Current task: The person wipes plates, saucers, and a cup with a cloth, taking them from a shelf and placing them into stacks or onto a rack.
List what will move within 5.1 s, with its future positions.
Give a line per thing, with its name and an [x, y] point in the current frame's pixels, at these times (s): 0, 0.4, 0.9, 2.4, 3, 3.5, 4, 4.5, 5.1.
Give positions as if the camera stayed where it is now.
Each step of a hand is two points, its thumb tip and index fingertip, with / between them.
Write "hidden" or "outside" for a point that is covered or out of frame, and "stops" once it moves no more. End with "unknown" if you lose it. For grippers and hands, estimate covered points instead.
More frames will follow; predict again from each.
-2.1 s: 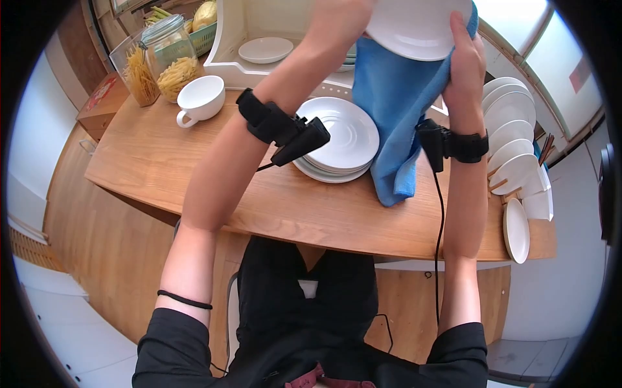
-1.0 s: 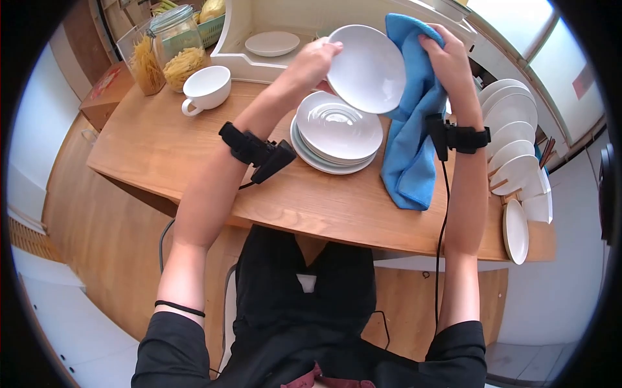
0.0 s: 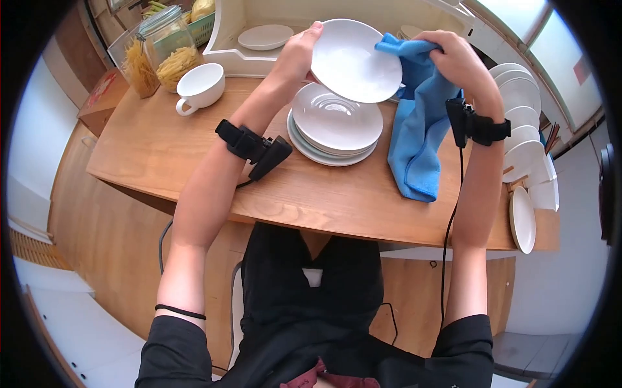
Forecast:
white shallow plate: [357, 60] [356, 65] [316, 40] [352, 109] [347, 105] [341, 106] stops
white shallow plate: [265, 37] [265, 37] [265, 37] [265, 37] [265, 37] [265, 37] [265, 37] [267, 34] outside
blue cloth: [421, 116] [447, 100] [455, 115] [465, 124] [454, 116] [441, 108] [440, 106] [437, 104] [429, 100]
left hand: [321, 23]/[336, 38] [320, 27]/[331, 41] [279, 18]/[291, 33] [310, 69]/[306, 95] [307, 74]/[292, 95] [261, 22]/[275, 26] [269, 35]/[268, 41] [271, 45]/[264, 48] [289, 6]/[292, 8]
right hand: [435, 52]/[415, 41] [474, 46]/[461, 30] [493, 55]/[477, 37] [497, 62]/[480, 39] [487, 56]/[471, 39] [470, 50]/[455, 30] [466, 52]/[448, 33] [460, 52]/[443, 37] [451, 53]/[435, 38]

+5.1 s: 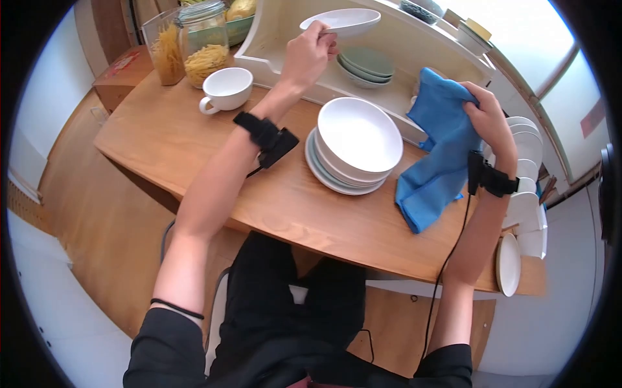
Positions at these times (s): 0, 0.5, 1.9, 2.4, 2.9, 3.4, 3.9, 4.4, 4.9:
white shallow plate: [341, 22] [376, 31] [398, 74] [401, 90] [400, 83] [405, 89] [426, 90] [426, 99] [387, 66]
blue cloth: [439, 145] [435, 131] [422, 150] [420, 161] [417, 162] [415, 168] [419, 168] [423, 173] [431, 138]
left hand: [331, 33]/[333, 34] [362, 52]/[361, 47] [362, 70]/[355, 42] [366, 70]/[363, 55] [364, 59]/[356, 44] [373, 59]/[362, 42] [374, 53]/[364, 38] [371, 65]/[365, 50] [343, 51]/[335, 42]
right hand: [468, 105]/[456, 89] [459, 85]/[452, 78] [447, 66]/[427, 62] [444, 64]/[422, 68] [456, 54]/[409, 59] [448, 61]/[419, 56] [430, 73]/[405, 75] [449, 53]/[417, 55] [448, 84]/[433, 70]

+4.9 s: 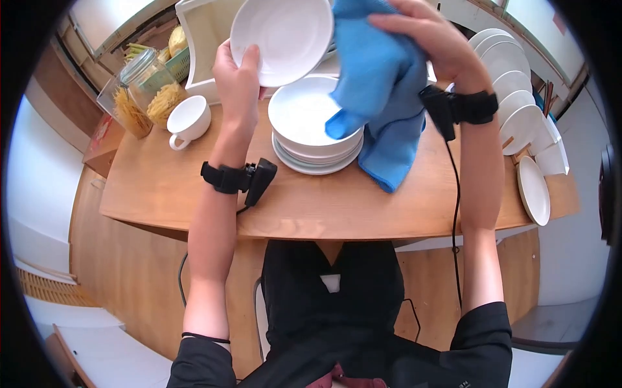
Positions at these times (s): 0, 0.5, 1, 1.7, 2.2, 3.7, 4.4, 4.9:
white shallow plate: [282, 38] [317, 95] [316, 103] [316, 112] [316, 113] [333, 113] stops
blue cloth: [381, 85] [482, 97] [474, 125] [470, 125] [501, 86] [445, 105] [451, 103] [466, 102]
left hand: [257, 43]/[250, 37] [288, 66]/[291, 66] [291, 73]/[290, 79] [294, 83]/[290, 90] [301, 86]/[292, 89] [301, 79]/[309, 92] [183, 78]/[189, 84] [180, 127]/[179, 141]
right hand: [369, 20]/[351, 15] [534, 20]/[524, 6] [529, 20]/[520, 6] [517, 18]/[509, 2] unknown

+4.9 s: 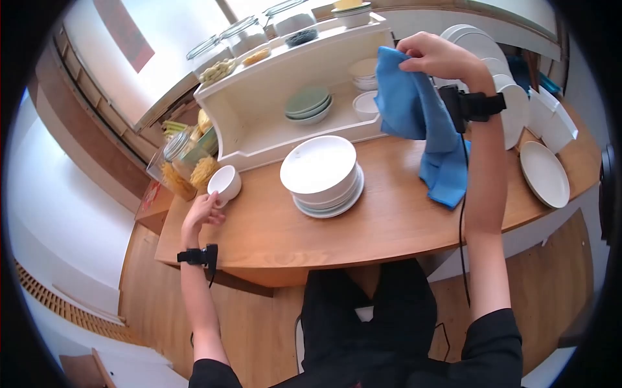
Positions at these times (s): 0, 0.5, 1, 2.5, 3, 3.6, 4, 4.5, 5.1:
white cup with handle: [224, 183] [224, 183] [230, 159] [282, 95] [288, 94] [293, 99] [304, 105] [328, 117] [329, 116]
blue cloth: [422, 118] [427, 117] [417, 116] [318, 129] [324, 148] [333, 147] [336, 141] [362, 157] [362, 159]
left hand: [216, 190]/[217, 201] [217, 193]/[223, 203] [210, 172]/[221, 179] [257, 116]/[276, 115] [265, 118]/[284, 115] [263, 120]/[285, 116] [261, 125]/[287, 121] [267, 133]/[297, 131] [272, 132]/[299, 129]
right hand: [403, 68]/[402, 61] [408, 65]/[405, 58] [395, 65]/[398, 62] [296, 90]/[279, 75] [293, 124]/[271, 113] [310, 116]/[294, 107] [312, 81]/[300, 77] [321, 73]/[310, 81] [317, 72]/[310, 80]

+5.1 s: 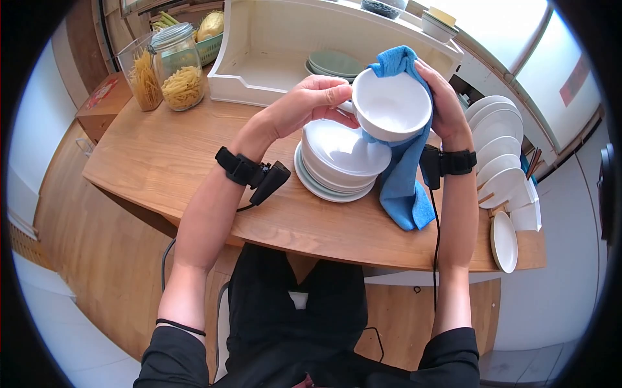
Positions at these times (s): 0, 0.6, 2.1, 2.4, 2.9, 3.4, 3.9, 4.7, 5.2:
white cup with handle: [392, 103] [378, 61] [388, 87] [384, 82] [371, 116] [362, 131] [354, 128] [354, 132] [350, 133]
blue cloth: [404, 163] [398, 135] [402, 156] [416, 160] [468, 159] [486, 174] [485, 183] [512, 167] [470, 219]
left hand: [350, 85]/[368, 99] [341, 66]/[359, 67] [353, 85]/[357, 97] [345, 75]/[351, 90] [341, 86]/[343, 102] [342, 99]/[331, 116] [333, 102]/[316, 116] [326, 125]/[315, 131] [324, 125]/[316, 129]
right hand: [419, 62]/[397, 60] [420, 58]/[399, 54] [415, 64]/[395, 66] [413, 76]/[399, 76] [492, 81]/[483, 83] [526, 95]/[514, 98] [533, 98]/[526, 94] [566, 118]/[565, 114] [493, 147]/[495, 146]

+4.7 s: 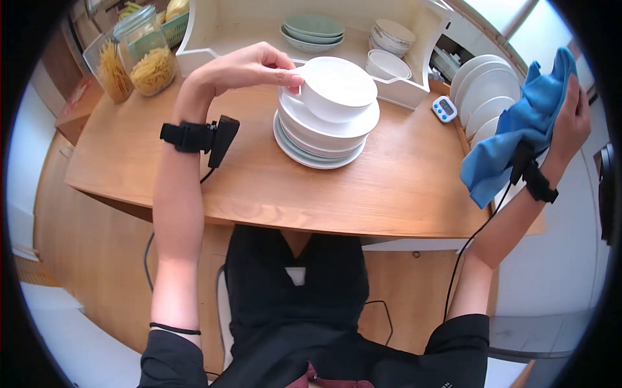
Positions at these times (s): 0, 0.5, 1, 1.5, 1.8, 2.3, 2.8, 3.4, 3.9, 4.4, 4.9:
blue cloth: [518, 126] [477, 182] [431, 156] stops
left hand: [303, 83]/[292, 92] [301, 84]/[293, 90] [301, 87]/[293, 91] [303, 85]/[297, 91] [305, 85]/[294, 97] [303, 66]/[287, 85] [303, 79]/[295, 85] stops
right hand: [571, 81]/[569, 78] [494, 105]/[496, 104] [384, 78]/[382, 68] [342, 122]/[320, 53] [350, 118]/[328, 50] [357, 110]/[343, 51] [364, 112]/[344, 55] [373, 110]/[345, 64] [377, 98]/[363, 55] [374, 104]/[355, 60] [376, 104]/[353, 65]

